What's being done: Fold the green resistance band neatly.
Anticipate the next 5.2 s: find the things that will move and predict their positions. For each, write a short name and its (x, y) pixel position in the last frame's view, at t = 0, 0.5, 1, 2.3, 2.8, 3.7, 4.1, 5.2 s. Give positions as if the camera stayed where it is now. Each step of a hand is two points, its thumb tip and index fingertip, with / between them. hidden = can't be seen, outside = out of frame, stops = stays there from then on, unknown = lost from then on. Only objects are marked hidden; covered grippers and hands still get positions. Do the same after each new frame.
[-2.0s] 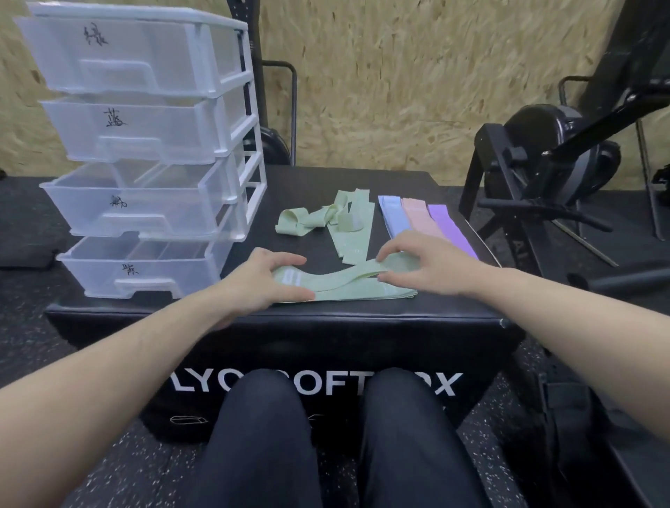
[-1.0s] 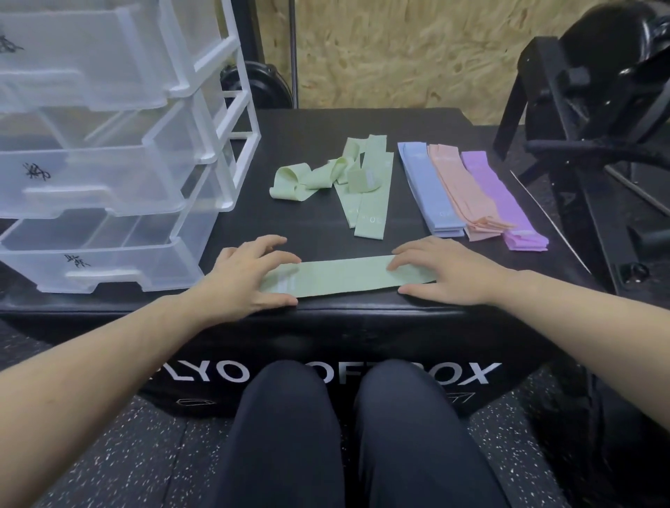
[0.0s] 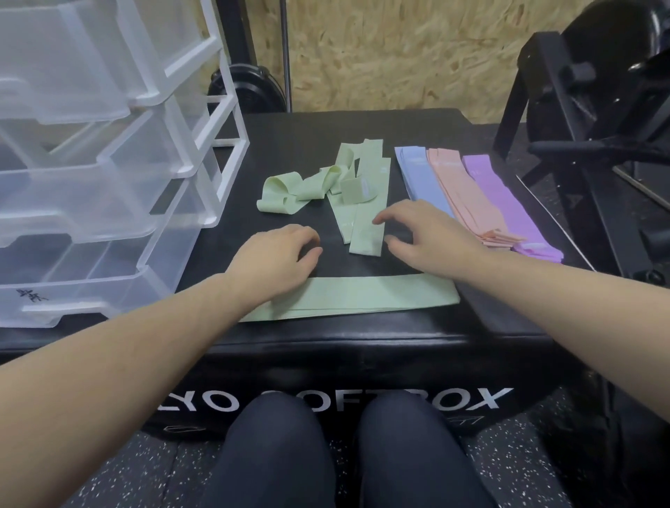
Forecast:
green resistance band: (359, 183) (359, 179) (344, 185) (307, 234) (328, 294) (414, 227) (374, 239) (342, 292)
left hand: (316, 245)/(316, 243) (331, 222)/(321, 217) (324, 218)/(317, 215) (329, 103)/(302, 107) (298, 41)/outside (271, 111)/(275, 9) (208, 215)/(320, 194) (296, 308)/(292, 286)
right hand: (390, 237)/(375, 222) (367, 203)/(361, 187) (345, 192)/(345, 185) (375, 90)/(383, 89) (368, 147)/(393, 121) (377, 239)/(420, 185) (411, 272)/(439, 233) (406, 309)/(391, 288)

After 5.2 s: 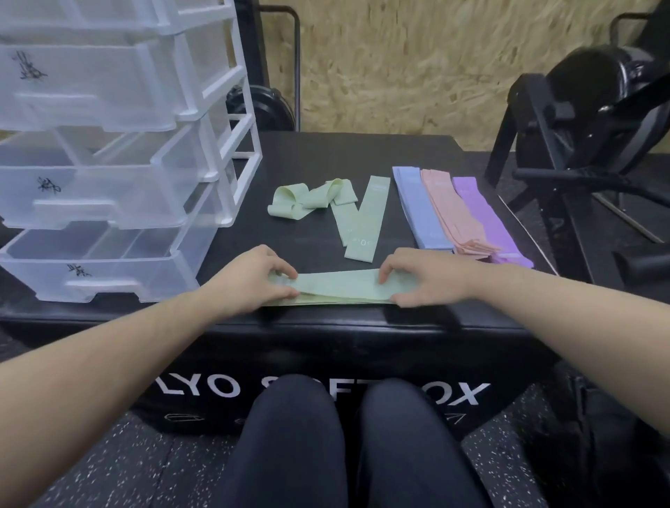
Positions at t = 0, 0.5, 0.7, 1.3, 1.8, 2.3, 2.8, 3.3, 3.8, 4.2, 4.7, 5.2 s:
green resistance band: (306, 198) (306, 198) (306, 198) (306, 198) (319, 194) (333, 179) (390, 171) (366, 198) (385, 132) (381, 197) (380, 238) (389, 233)
left hand: (300, 295)/(297, 278) (289, 306)/(287, 290) (288, 302)/(286, 290) (317, 228)/(310, 223) (316, 201)/(315, 196) (322, 140)/(326, 143) (334, 52)/(341, 60) (296, 56)/(303, 67) (307, 102)/(308, 86) (330, 264)/(325, 198) (277, 247)/(273, 248) (275, 224)/(283, 180)
right hand: (394, 300)/(383, 283) (402, 303)/(383, 284) (398, 302)/(384, 283) (377, 238)/(367, 235) (368, 221)/(361, 219) (373, 198)/(368, 177) (366, 152)/(373, 139) (383, 160)/(371, 173) (440, 144)/(431, 160) (451, 172)/(456, 187) (478, 272)/(467, 227) (513, 233)/(511, 224)

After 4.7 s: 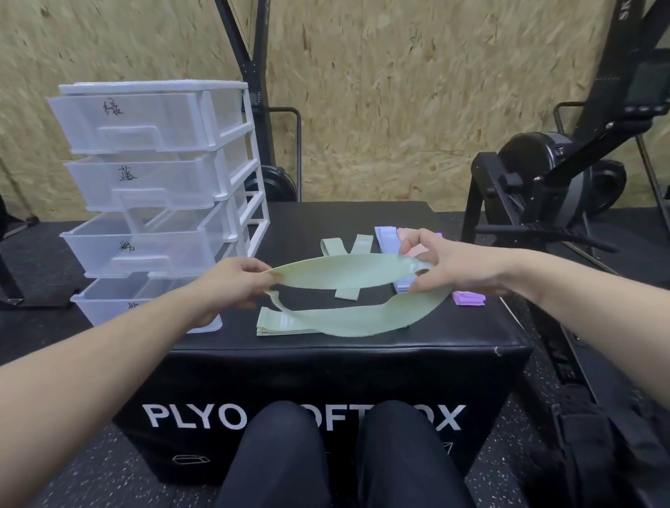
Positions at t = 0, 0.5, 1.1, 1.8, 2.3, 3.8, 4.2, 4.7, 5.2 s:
green resistance band: (349, 272) (355, 269) (347, 288) (331, 294) (333, 316) (336, 321) (338, 321) (338, 321) (342, 326)
left hand: (282, 282)/(279, 283) (281, 264)/(286, 238) (279, 290)/(276, 283) (267, 295)/(259, 287) (275, 304)/(271, 299) (279, 333)/(287, 318) (284, 334)/(291, 314) (299, 323)/(300, 307) (348, 292)/(338, 285)
right hand: (412, 291)/(403, 263) (443, 268)/(440, 262) (427, 277)/(410, 254) (396, 284)/(386, 281) (401, 300)/(394, 290) (393, 336)/(398, 320) (395, 330)/(392, 312) (383, 313)/(374, 296) (370, 293)/(359, 285)

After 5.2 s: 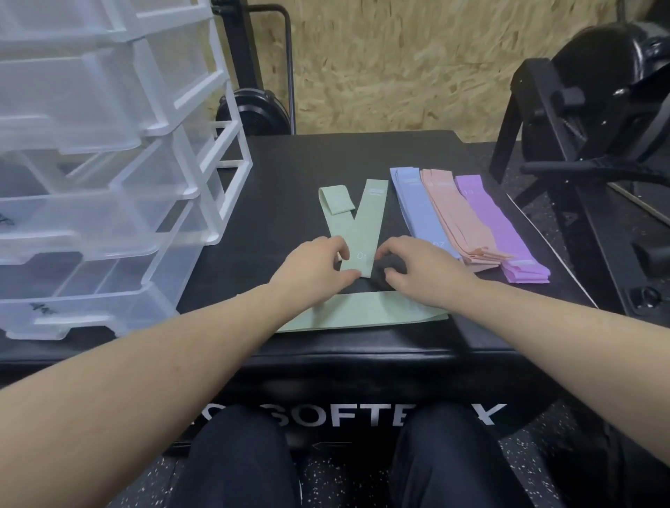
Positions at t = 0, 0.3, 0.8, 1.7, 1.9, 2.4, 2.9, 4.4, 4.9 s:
green resistance band: (366, 225) (373, 218) (381, 220) (345, 237) (332, 242) (314, 266) (329, 311) stops
left hand: (359, 270)/(344, 259) (380, 266)/(355, 249) (351, 243)/(352, 233) (281, 231)/(336, 219) (253, 227)/(301, 217) (233, 282)/(256, 257) (252, 319)/(264, 307) (265, 328)/(259, 308) (253, 339)/(248, 320)
right hand: (390, 269)/(375, 258) (391, 263)/(377, 256) (405, 267)/(390, 254) (346, 258)/(348, 215) (349, 269)/(343, 202) (379, 270)/(402, 231) (403, 328)/(403, 301) (424, 322)/(391, 295) (424, 320)/(394, 295)

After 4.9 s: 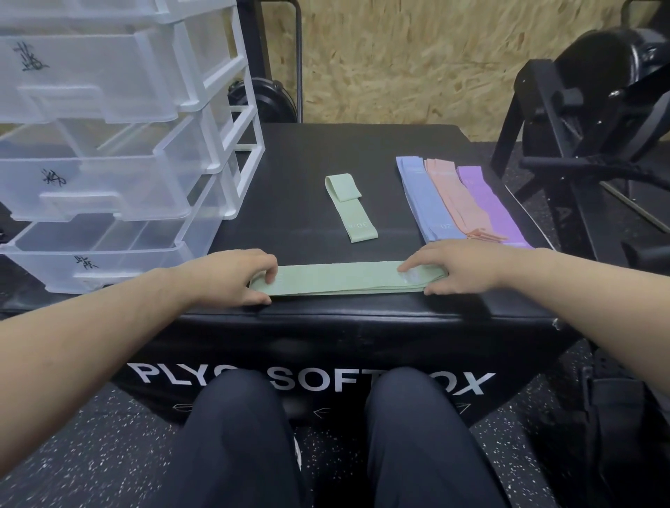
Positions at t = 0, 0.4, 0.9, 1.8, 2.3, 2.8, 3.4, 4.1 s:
green resistance band: (350, 207) (350, 207) (350, 207) (353, 173) (395, 205) (383, 194) (347, 259) (342, 275)
left hand: (270, 300)/(267, 283) (301, 270)/(288, 267) (340, 248)/(342, 238) (324, 179)/(359, 137) (313, 152)/(334, 102) (255, 159)/(282, 75) (262, 247)/(292, 232) (283, 286)/(282, 273)
right hand: (425, 290)/(398, 268) (404, 263)/(391, 244) (373, 236)/(360, 224) (358, 206)/(372, 149) (370, 211)/(378, 140) (423, 243)/(424, 166) (401, 283)/(392, 249) (407, 294)/(389, 266)

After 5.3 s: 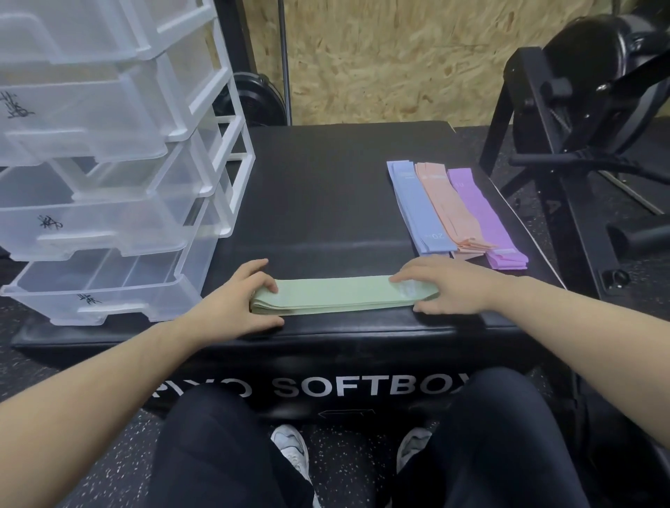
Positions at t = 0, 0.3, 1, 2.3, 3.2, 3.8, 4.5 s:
stack of green resistance bands: (343, 296) (344, 295) (347, 294) (344, 293) (298, 286) (268, 290) (281, 288)
left hand: (281, 322)/(275, 296) (264, 287)/(251, 278) (273, 293)/(260, 295) (267, 292)/(272, 283) (267, 291)/(270, 280) (281, 280)/(266, 274) (285, 288)/(272, 272)
right hand: (415, 309)/(392, 279) (428, 279)/(428, 264) (427, 286)/(434, 285) (419, 289)/(431, 269) (260, 290)/(270, 258) (282, 279)/(273, 258) (280, 307)/(283, 264)

